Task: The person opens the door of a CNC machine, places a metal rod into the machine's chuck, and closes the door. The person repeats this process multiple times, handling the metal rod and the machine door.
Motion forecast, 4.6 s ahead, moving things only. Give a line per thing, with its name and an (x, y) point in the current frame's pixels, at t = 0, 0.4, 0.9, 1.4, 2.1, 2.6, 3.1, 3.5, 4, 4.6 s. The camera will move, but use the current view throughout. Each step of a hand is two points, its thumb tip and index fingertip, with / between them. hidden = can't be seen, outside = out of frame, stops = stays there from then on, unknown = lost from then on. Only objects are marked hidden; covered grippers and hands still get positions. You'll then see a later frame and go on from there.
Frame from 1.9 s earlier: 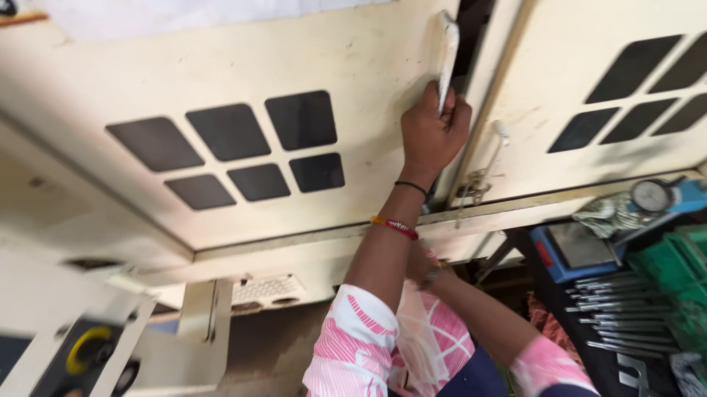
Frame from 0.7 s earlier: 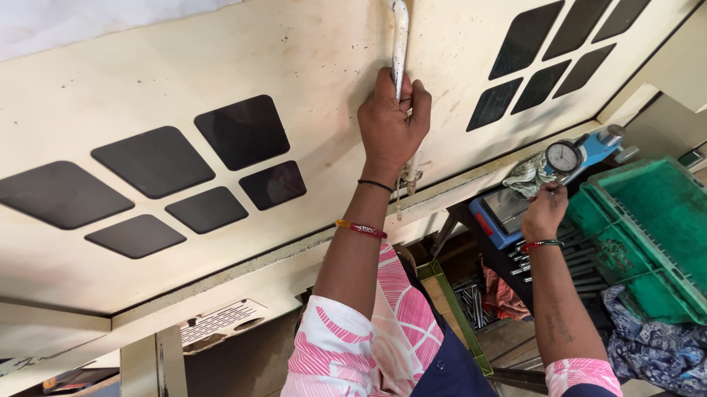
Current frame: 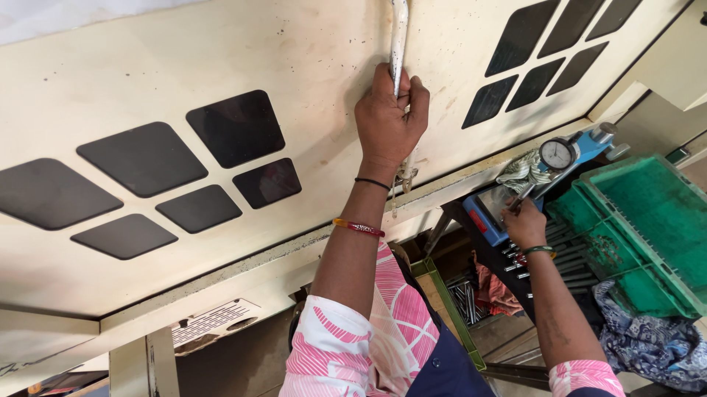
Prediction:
shiny steel rod: (521, 197) (519, 199) (521, 197) (527, 192) (528, 191) (530, 190) (530, 187) (532, 185) (507, 208) (448, 241)
left hand: (419, 79)/(405, 88) (418, 78)/(403, 88) (420, 78)/(405, 87) (421, 79)/(407, 88) (421, 79)/(407, 87) (421, 79)/(407, 87) (420, 79)/(406, 88) (420, 79)/(406, 88) (432, 123)/(390, 87) (452, 237)/(454, 235)
right hand: (503, 212)/(511, 204) (498, 212)/(507, 205) (502, 209)/(509, 203) (509, 202)/(515, 198) (509, 201)/(516, 197) (510, 202)/(516, 199) (506, 196)/(521, 200) (512, 188)/(524, 196) (495, 211)/(499, 214) (477, 263)/(495, 246)

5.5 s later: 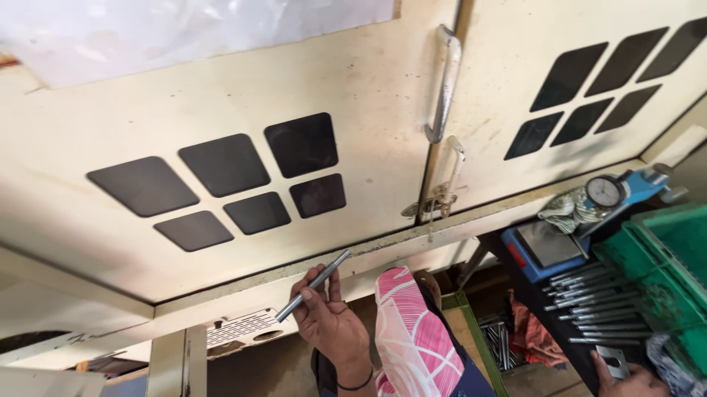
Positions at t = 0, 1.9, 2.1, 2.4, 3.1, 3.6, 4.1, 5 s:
shiny steel rod: (314, 286) (312, 290) (312, 290) (317, 284) (330, 291) (360, 281) (370, 276) (395, 293)
dark steel snap gauge: hidden hidden hidden hidden (387, 283) (390, 295) (394, 291) (399, 297)
left hand: (306, 294)/(307, 280) (303, 297)/(306, 282) (303, 298)/(305, 283) (306, 293)/(309, 279) (356, 289)/(344, 279) (376, 282)/(370, 282) (371, 286)/(365, 263) (383, 309)/(384, 301)

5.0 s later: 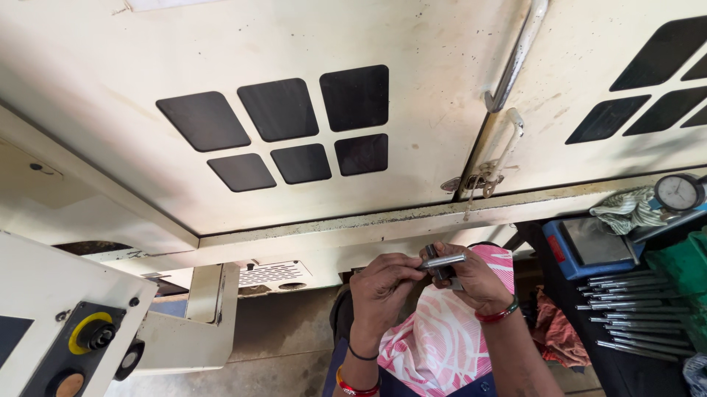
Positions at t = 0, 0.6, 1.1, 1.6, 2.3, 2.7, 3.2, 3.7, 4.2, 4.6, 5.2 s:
shiny steel rod: (431, 265) (432, 270) (419, 276) (417, 279) (413, 276) (418, 272) (415, 317) (365, 300) (423, 301) (397, 292) (391, 279)
flat U-shaped steel snap gauge: hidden hidden hidden hidden hidden hidden hidden hidden hidden (456, 250) (414, 290)
dark steel snap gauge: (437, 268) (439, 274) (420, 275) (417, 278) (413, 275) (418, 275) (422, 303) (451, 267) (433, 253) (421, 271) hidden
left hand: (415, 278)/(418, 270) (419, 280)/(419, 271) (422, 274)/(416, 268) (423, 271)/(414, 275) (418, 273)/(413, 278) (420, 278)/(415, 273) (436, 338)/(428, 325) (402, 311)/(373, 319) (433, 309)/(422, 294) (409, 285)/(404, 283) (401, 274)/(401, 261)
right hand: (442, 243)/(427, 261) (440, 246)/(424, 262) (420, 256)/(416, 266) (417, 256)/(417, 275) (418, 257)/(415, 276) (416, 257)/(415, 275) (426, 298)/(418, 312) (457, 239)/(456, 265) (459, 240)/(440, 259) (486, 236)/(463, 258) (425, 256)/(407, 266)

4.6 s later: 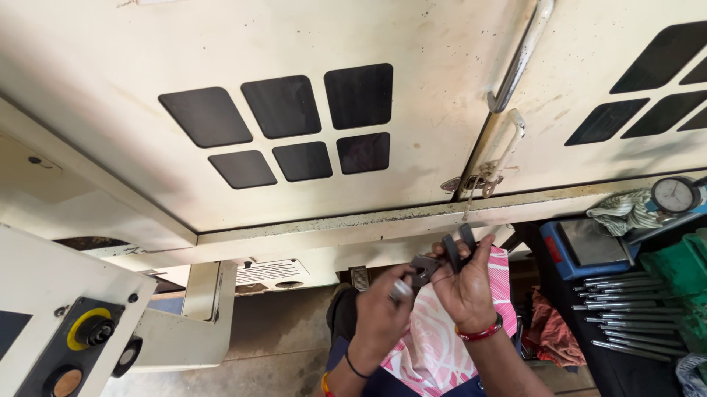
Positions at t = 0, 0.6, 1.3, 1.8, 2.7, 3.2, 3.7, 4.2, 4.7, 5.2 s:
shiny steel rod: (399, 291) (393, 278) (423, 275) (433, 284) (411, 317) (398, 309) (440, 288) (509, 253) (615, 271) (640, 238)
flat U-shaped steel snap gauge: (461, 249) (419, 289) (437, 291) (438, 293) (457, 295) (643, 383) (664, 386) stops
dark steel snap gauge: (422, 270) hidden hidden hidden hidden hidden outside stops
left hand: (410, 284)/(405, 283) (403, 273)/(403, 260) (415, 284)/(413, 269) (421, 293)/(421, 282) (442, 303)/(405, 313) (426, 287)/(397, 307) (456, 289)/(434, 292) (497, 265)/(506, 239) (588, 68)/(563, 38) (573, 72)/(546, 79)
right hand: (488, 236)/(465, 258) (427, 255)/(409, 265) (444, 257)/(436, 272) (441, 256)/(427, 280) (461, 266)/(451, 288) (632, 357)/(656, 387) (565, 328)/(588, 322) (487, 264)/(483, 245) (597, 264)/(620, 260) (612, 243)/(628, 240)

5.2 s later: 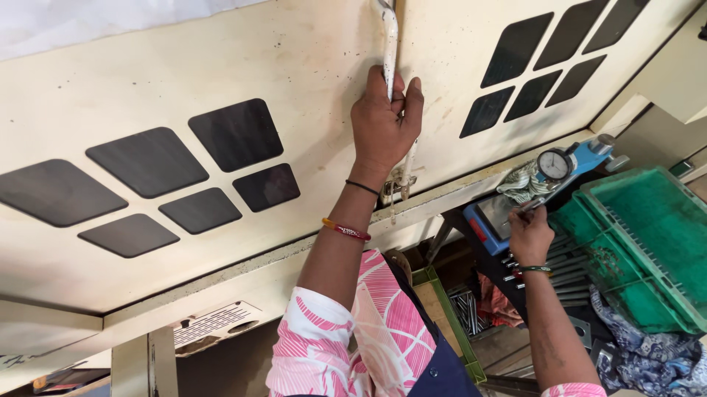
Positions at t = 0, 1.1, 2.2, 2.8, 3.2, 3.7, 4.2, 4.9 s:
cream sliding machine door with long handle: (179, 125) (176, 122) (176, 124) (178, 126) (180, 124) (173, 125) (165, 131) (196, 111)
shiny steel rod: (532, 204) (522, 204) (527, 197) (527, 198) (529, 198) (615, 205) outside hidden
right hand: (513, 214)/(524, 208) (502, 215)/(517, 208) (506, 207)/(518, 202) (508, 208)/(519, 202) (509, 207)/(520, 202) (595, 198)/(591, 210) outside (669, 281)/(676, 295)

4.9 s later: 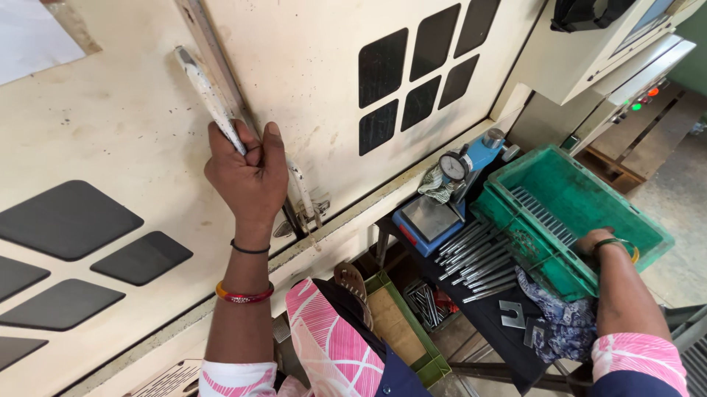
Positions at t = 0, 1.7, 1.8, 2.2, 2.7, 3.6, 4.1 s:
cream sliding machine door with long handle: (28, 193) outside outside outside outside outside outside
left hand: (271, 125)/(250, 141) (267, 126)/(253, 143) (269, 127)/(254, 143) (272, 129)/(256, 143) (272, 130)/(257, 142) (254, 137)/(252, 140) (270, 132)/(251, 138)

